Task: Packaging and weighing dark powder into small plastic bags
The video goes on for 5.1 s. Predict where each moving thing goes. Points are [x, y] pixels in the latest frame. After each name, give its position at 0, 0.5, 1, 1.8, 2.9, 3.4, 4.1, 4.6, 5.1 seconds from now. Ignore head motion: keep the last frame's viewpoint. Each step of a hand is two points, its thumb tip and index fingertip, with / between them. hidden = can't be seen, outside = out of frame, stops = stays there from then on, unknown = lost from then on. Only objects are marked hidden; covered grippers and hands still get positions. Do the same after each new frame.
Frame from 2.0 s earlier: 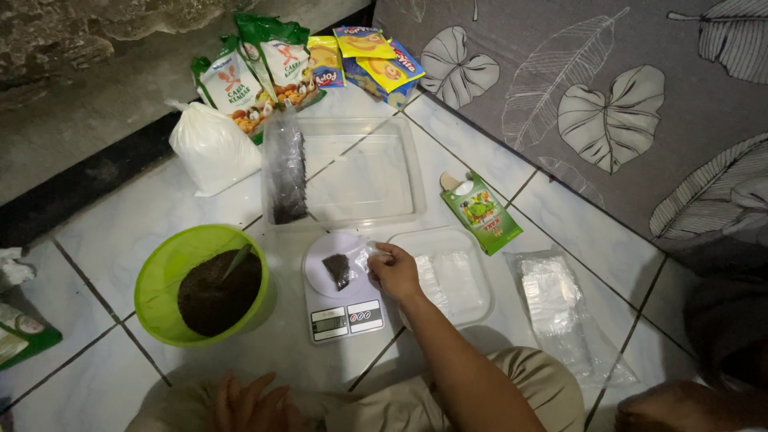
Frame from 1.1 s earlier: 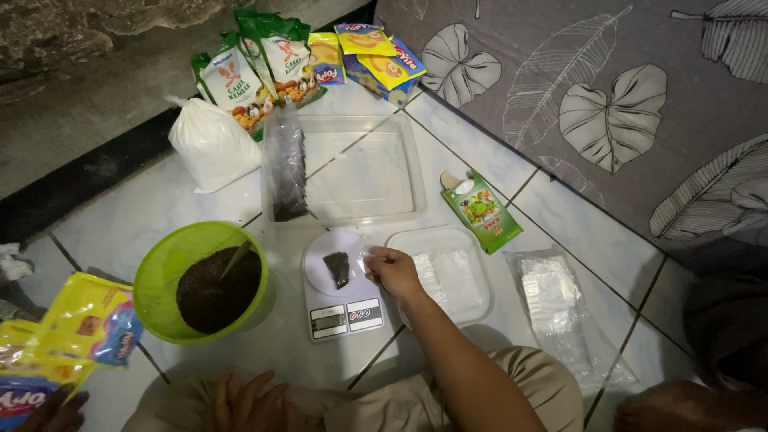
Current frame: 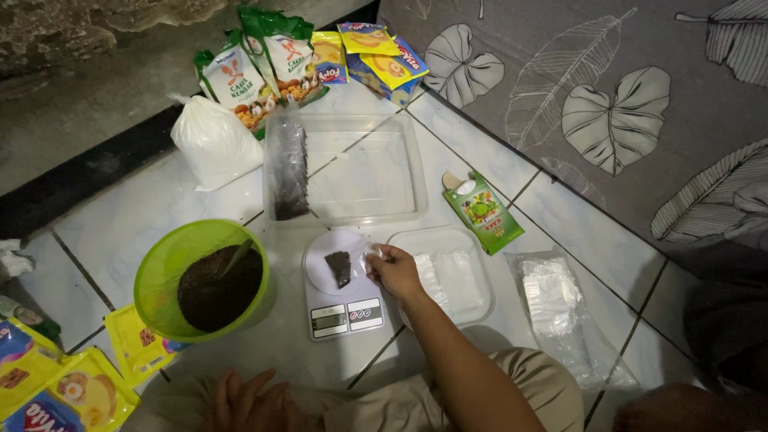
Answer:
small clear plastic bag of dark powder: [343, 266] [344, 266] [355, 251] [377, 280] [351, 261] [349, 255] [316, 318] [323, 304] [339, 266]
left hand: [281, 395]/[285, 388] [266, 389]/[285, 386] [295, 399]/[289, 381] [370, 281]/[366, 271] [313, 298]/[315, 288] [327, 290]/[322, 282] [309, 319]/[305, 310] [300, 312]/[295, 303] [297, 314]/[297, 308]
right hand: [367, 255]/[370, 248] [369, 259]/[368, 258] [374, 244]/[374, 245] [391, 262]/[385, 249] [376, 260]/[378, 245] [363, 261]/[361, 252] [331, 312]/[319, 282] [338, 287]/[336, 279] [349, 260]/[352, 249]

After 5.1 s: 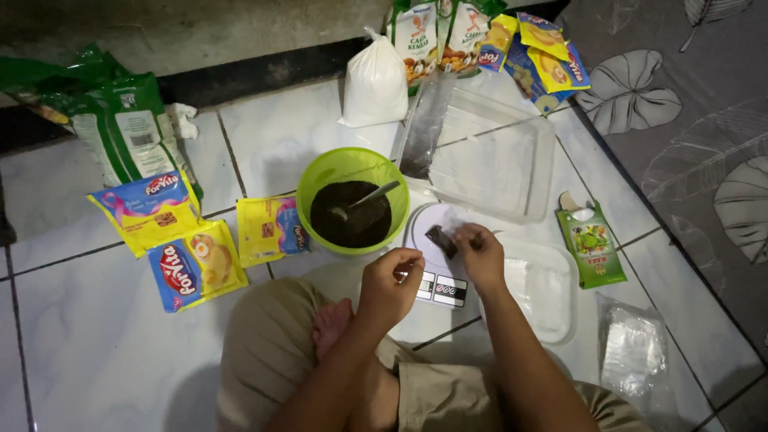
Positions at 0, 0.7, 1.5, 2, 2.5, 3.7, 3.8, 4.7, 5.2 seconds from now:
small clear plastic bag of dark powder: [445, 238] [447, 237] [447, 234] [413, 244] [346, 235] [306, 239] [295, 240] stops
metal spoon: [366, 199] [366, 199] [366, 199] [366, 199] [368, 198] hidden hidden [356, 212] [366, 210]
left hand: [420, 263]/[421, 257] [419, 261]/[421, 256] [419, 263]/[420, 255] [390, 241]/[420, 236] [310, 228]/[329, 239] [324, 244]/[297, 213] [279, 220]/[294, 209] [276, 222]/[287, 215] [273, 221]/[284, 229]
right hand: [458, 235]/[463, 227] [467, 225]/[492, 214] [462, 229]/[476, 216] [435, 233]/[444, 214] [389, 187]/[387, 181] [352, 202]/[354, 208] [348, 207]/[347, 217] [372, 215]/[382, 209] [376, 206]/[392, 216]

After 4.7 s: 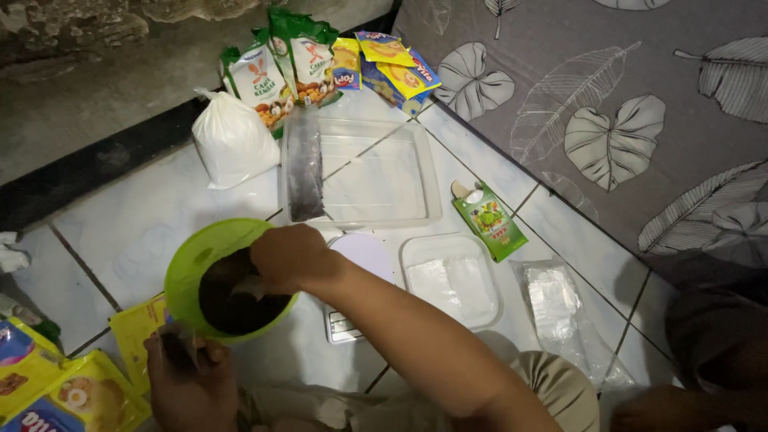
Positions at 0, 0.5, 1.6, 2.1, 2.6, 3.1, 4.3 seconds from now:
small clear plastic bag of dark powder: [179, 346] [177, 347] [224, 296] [189, 300] [231, 297] [369, 270] [369, 258]
metal spoon: [250, 287] [254, 285] [238, 272] [263, 226] [234, 272] stops
left hand: [150, 341]/[163, 326] [146, 341]/[163, 344] [249, 313]/[194, 306] [142, 320]/[169, 302] [197, 303]/[217, 263] [319, 304]/[317, 284] [307, 329]/[308, 330]
right hand: [263, 288]/[275, 274] [261, 281]/[286, 280] [255, 261]/[266, 256] [289, 218]/[303, 228] [302, 291]/[252, 260] [395, 249]/[387, 246] [397, 242]/[405, 237]

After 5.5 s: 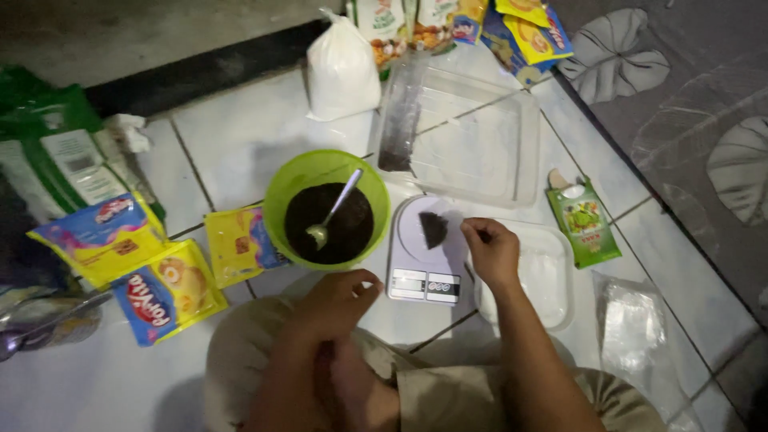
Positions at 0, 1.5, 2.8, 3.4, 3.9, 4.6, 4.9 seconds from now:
small clear plastic bag of dark powder: [438, 229] [270, 227] [283, 240] [289, 237] [266, 248] [365, 239] [455, 240]
metal spoon: [336, 208] [333, 235] [380, 210] [334, 222] [361, 207] [349, 208] [349, 208]
left hand: [378, 285]/[379, 283] [243, 239]/[255, 240] [224, 242]/[252, 239] [230, 244]/[250, 232] [209, 241]/[246, 245] [247, 250]/[282, 233] [220, 253]/[240, 245]
right hand: [465, 226]/[467, 225] [340, 221]/[346, 225] [375, 216]/[385, 213] [333, 228]/[339, 223] [372, 212]/[378, 212] [405, 226]/[399, 215] [477, 232]/[465, 227]

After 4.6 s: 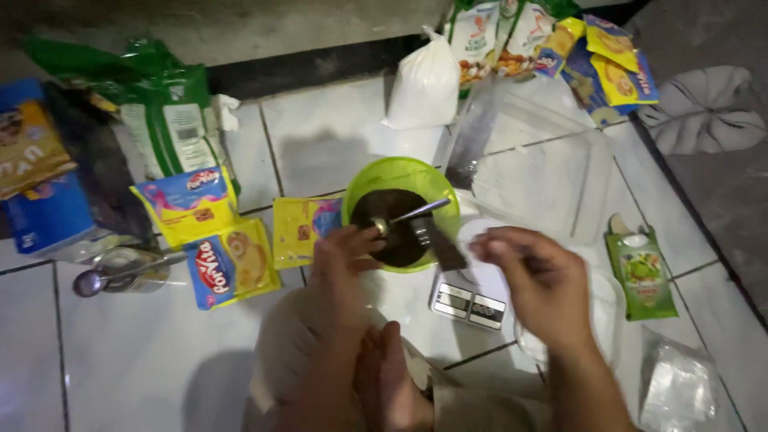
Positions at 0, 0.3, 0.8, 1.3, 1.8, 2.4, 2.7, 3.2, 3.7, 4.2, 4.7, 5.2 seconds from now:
small clear plastic bag of dark powder: [445, 248] [516, 265] [494, 260] [492, 257] [493, 257] [493, 257] [492, 258] [483, 256] [460, 228] [381, 247] [356, 240] [357, 239]
metal spoon: [412, 215] [412, 215] [412, 215] [412, 215] [412, 215] [412, 215] [412, 215] [412, 215] [412, 215] [412, 215] [394, 221] [399, 221]
left hand: [322, 238]/[353, 227] [290, 235]/[309, 232] [296, 231]/[315, 229] [303, 228]/[321, 227] [308, 228]/[322, 226] [310, 229]/[324, 226] [309, 229]/[324, 225] [308, 229]/[322, 225] [400, 242]/[412, 226] [350, 233]/[370, 237] [308, 223]/[328, 227] [315, 216]/[315, 224]
right hand: [487, 242]/[484, 231] [541, 262]/[529, 254] [523, 245]/[513, 225] [520, 244]/[516, 220] [521, 242]/[518, 216] [523, 243]/[520, 216] [529, 243]/[525, 215] [509, 251]/[507, 246] [512, 227]/[512, 215] [455, 212]/[441, 179] [409, 222]/[401, 219] [418, 215]/[426, 219]

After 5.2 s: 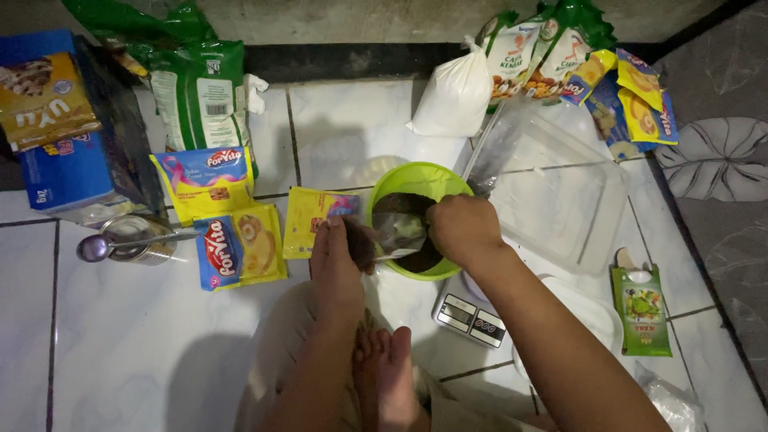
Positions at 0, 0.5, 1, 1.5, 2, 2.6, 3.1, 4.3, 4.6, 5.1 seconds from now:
small clear plastic bag of dark powder: [376, 239] [376, 239] [379, 239] [385, 238] [365, 236] [402, 244] [535, 277] [498, 269] stops
metal spoon: [418, 226] [415, 231] [480, 222] [442, 231] [482, 201] [430, 216] stops
left hand: [339, 210]/[333, 217] [334, 221]/[334, 222] [336, 218]/[360, 230] [340, 219]/[359, 235] [321, 212]/[340, 213] [361, 229]/[385, 225] [319, 221]/[341, 220] [318, 213]/[335, 213] stops
right hand: [440, 223]/[447, 228] [426, 234]/[428, 233] [496, 234]/[491, 219] [459, 236]/[460, 239] [508, 219]/[504, 210] [436, 267]/[447, 217] [570, 277]/[562, 268] [540, 279]/[547, 275] stops

